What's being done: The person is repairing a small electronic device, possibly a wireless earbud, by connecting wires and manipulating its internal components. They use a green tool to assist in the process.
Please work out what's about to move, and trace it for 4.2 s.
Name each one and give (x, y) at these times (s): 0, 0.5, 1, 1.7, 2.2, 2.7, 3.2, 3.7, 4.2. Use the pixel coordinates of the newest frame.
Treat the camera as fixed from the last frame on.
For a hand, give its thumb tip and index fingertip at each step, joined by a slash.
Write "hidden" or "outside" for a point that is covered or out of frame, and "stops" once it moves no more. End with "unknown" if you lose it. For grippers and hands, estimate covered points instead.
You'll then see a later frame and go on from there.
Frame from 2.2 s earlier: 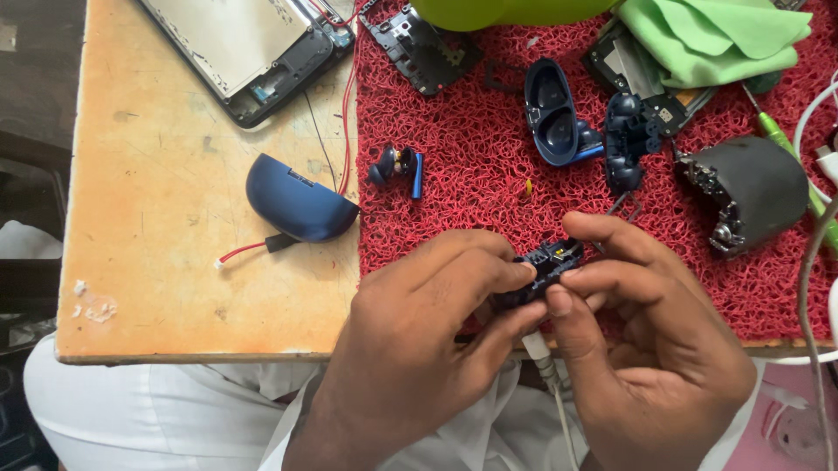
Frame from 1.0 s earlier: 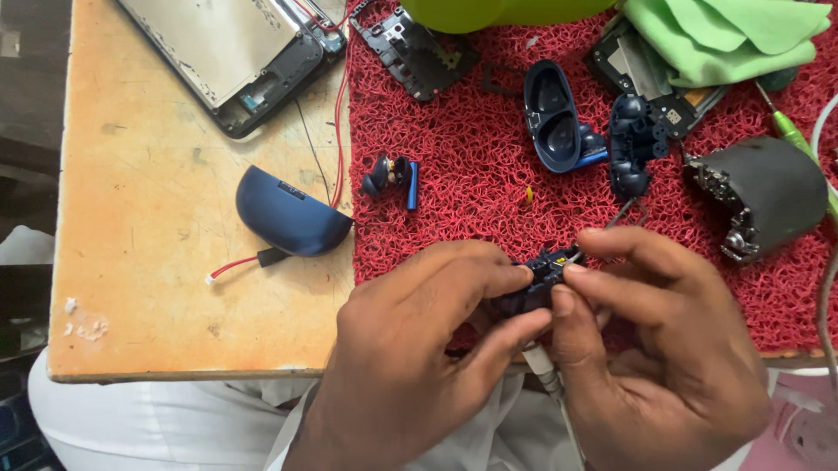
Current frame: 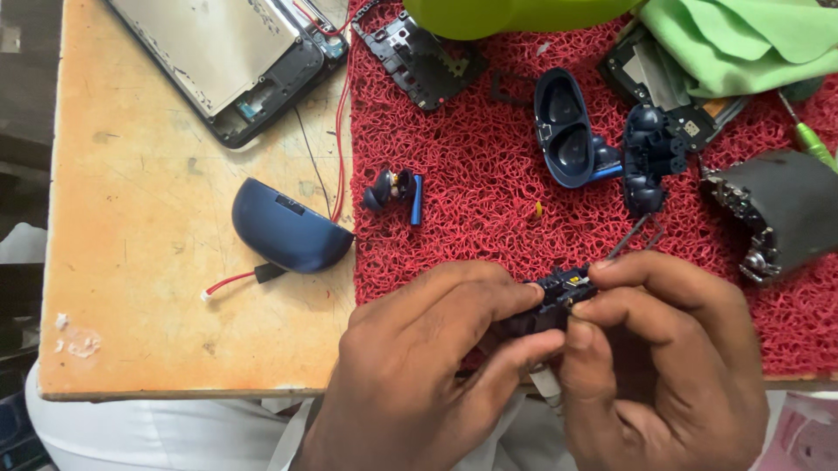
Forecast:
dark blue earbud case inner module with circuit board: (550, 300) (548, 295) (559, 301) (565, 329) (559, 334) (554, 331) (558, 330) (560, 337) (562, 341)
left hand: (555, 346)/(524, 296) (554, 335)/(520, 277) (556, 336)/(532, 269) (552, 356)/(550, 265) (560, 366)/(548, 270) (561, 369)/(555, 291) (566, 371)/(555, 294) (561, 383)/(557, 305) (566, 385)/(559, 307)
right hand: (572, 314)/(591, 302) (606, 314)/(616, 304) (634, 313)/(651, 302) (642, 312)/(654, 297) (622, 334)/(630, 298) (594, 332)/(611, 315) (598, 327)/(619, 318) (591, 341)/(616, 321) (602, 332)/(629, 321)

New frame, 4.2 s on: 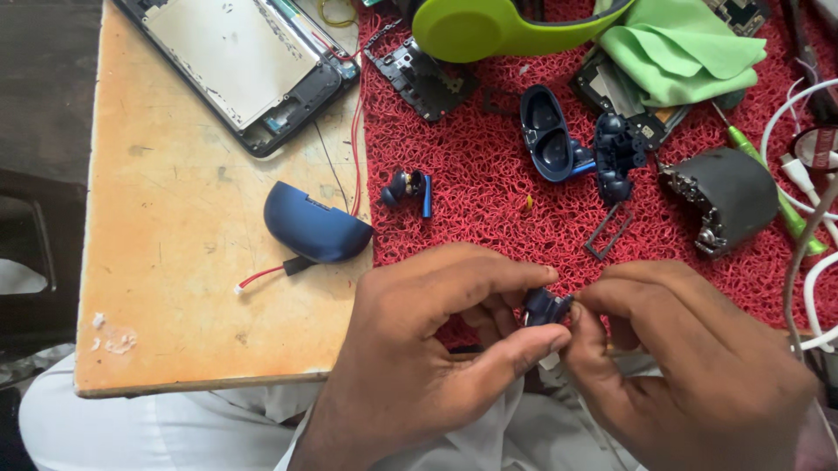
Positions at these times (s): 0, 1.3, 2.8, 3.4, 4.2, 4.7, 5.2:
dark blue earbud case inner module with circuit board: (546, 309) (542, 309) (536, 309) (541, 311) (542, 268) (545, 267) (554, 271)
left hand: (552, 340)/(542, 276) (547, 339)/(535, 271) (535, 314)/(527, 255) (531, 305)/(535, 262) (547, 317)/(540, 286) (552, 314)/(547, 286) (552, 319)/(548, 288)
right hand: (578, 302)/(601, 289) (563, 324)/(594, 301) (569, 334)/(579, 304) (584, 355)/(598, 330) (581, 299)/(594, 267) (587, 305)/(602, 256) (580, 304)/(573, 287)

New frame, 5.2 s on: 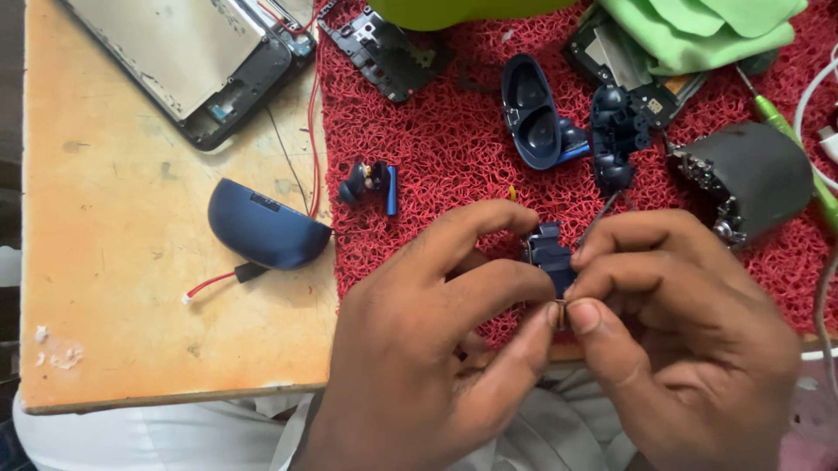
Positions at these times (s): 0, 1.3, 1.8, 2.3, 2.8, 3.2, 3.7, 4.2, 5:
dark blue earbud case inner module with circuit board: (551, 264) (538, 270) (542, 273) (546, 273) (548, 272) (547, 273) (549, 274) (547, 275) (538, 278)
left hand: (546, 323)/(542, 288) (540, 319)/(527, 295) (534, 325)/(527, 296) (530, 329)/(532, 291) (529, 337)/(534, 290) (529, 333)/(536, 291) (527, 336)/(535, 293) (531, 332)/(533, 298) (531, 323)/(524, 289)
right hand: (582, 299)/(574, 280) (579, 304)/(568, 300) (569, 327)/(569, 307) (552, 323)/(561, 297) (547, 325)/(564, 297) (542, 329)/(562, 299) (535, 324)/(564, 295) (541, 319)/(563, 302) (558, 307)/(562, 292)

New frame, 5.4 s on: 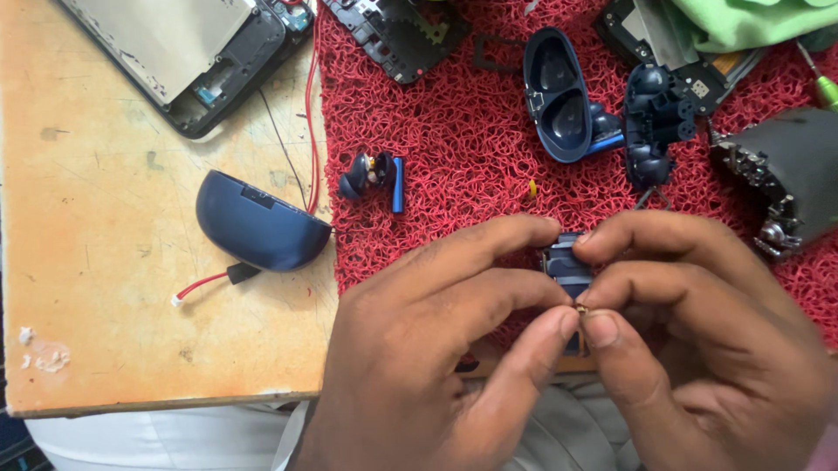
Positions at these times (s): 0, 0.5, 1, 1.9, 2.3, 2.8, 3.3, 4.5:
dark blue earbud case inner module with circuit board: (567, 272) (570, 271) (568, 271) (571, 278) (572, 279) (575, 285) (574, 288) (580, 296)
left hand: (560, 326)/(551, 292) (565, 338)/(561, 293) (562, 327)/(557, 282) (556, 343)/(559, 308) (560, 343)/(557, 310) (562, 350)/(557, 316) (560, 366)/(569, 322) (566, 377)/(579, 331)
right hand: (591, 302)/(587, 294) (596, 300)/(592, 292) (586, 306)/(589, 291) (568, 329)/(596, 300) (558, 328)/(595, 305) (564, 325)/(595, 313) (568, 333)/(602, 319) (620, 333)/(663, 341)

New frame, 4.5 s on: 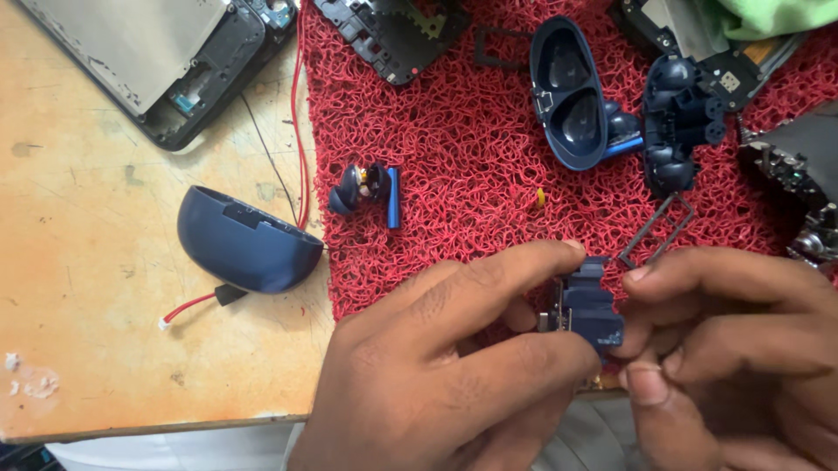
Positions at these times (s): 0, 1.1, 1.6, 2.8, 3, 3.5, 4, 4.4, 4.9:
dark blue earbud case inner module with circuit board: (587, 311) (591, 317) (591, 317) (593, 312) (593, 316) (566, 362) (582, 393) (589, 398) (585, 417)
left hand: (570, 399)/(585, 351) (564, 394)/(576, 353) (558, 395)/(572, 348) (547, 369)/(562, 322) (535, 368)/(561, 296) (555, 456)/(552, 368) (533, 457)/(536, 404) (529, 437)/(542, 390) (517, 438)/(532, 408)
right hand: (630, 341)/(677, 352) (701, 405)/(667, 320) (644, 362)/(645, 353) (581, 383)/(656, 246) (589, 384)/(675, 238) (567, 393)/(672, 287) (545, 405)/(695, 390) (538, 412)/(704, 410) (533, 434)/(700, 432)

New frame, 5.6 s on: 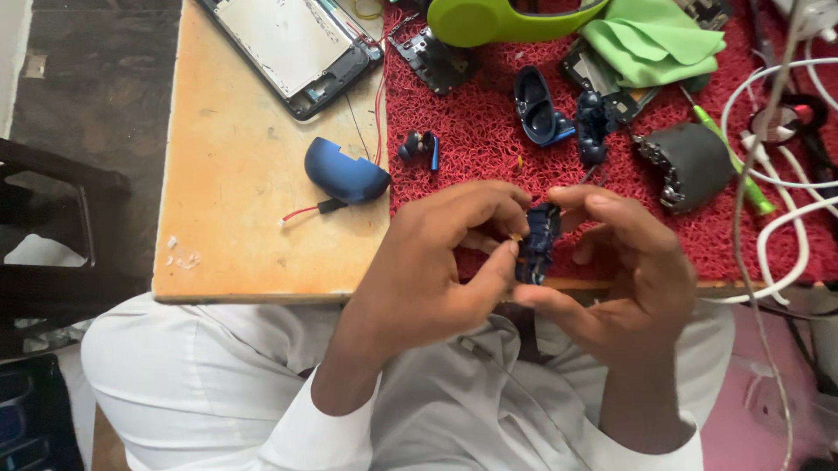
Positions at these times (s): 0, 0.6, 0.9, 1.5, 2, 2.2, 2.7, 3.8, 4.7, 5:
dark blue earbud case inner module with circuit board: (538, 242) (565, 259) (575, 290) (581, 327) (591, 345) (596, 347) (599, 346) (582, 303) (634, 242) (621, 256)
left hand: (508, 251)/(513, 228) (542, 256)/(534, 228) (544, 243)/(530, 238) (547, 241)/(535, 236) (539, 249)/(535, 234) (541, 249)/(535, 233) (539, 246)/(539, 229) (537, 240)/(538, 225) (575, 261)/(610, 209) (563, 268)/(609, 216)
right hand: (523, 305)/(606, 207) (583, 317)/(597, 240) (601, 320)/(598, 273) (622, 333)/(608, 317) (644, 360)/(618, 350) (642, 365)/(616, 358) (646, 364)/(617, 361) (577, 300)/(549, 320) (666, 277)/(650, 216) (679, 297)/(653, 236)

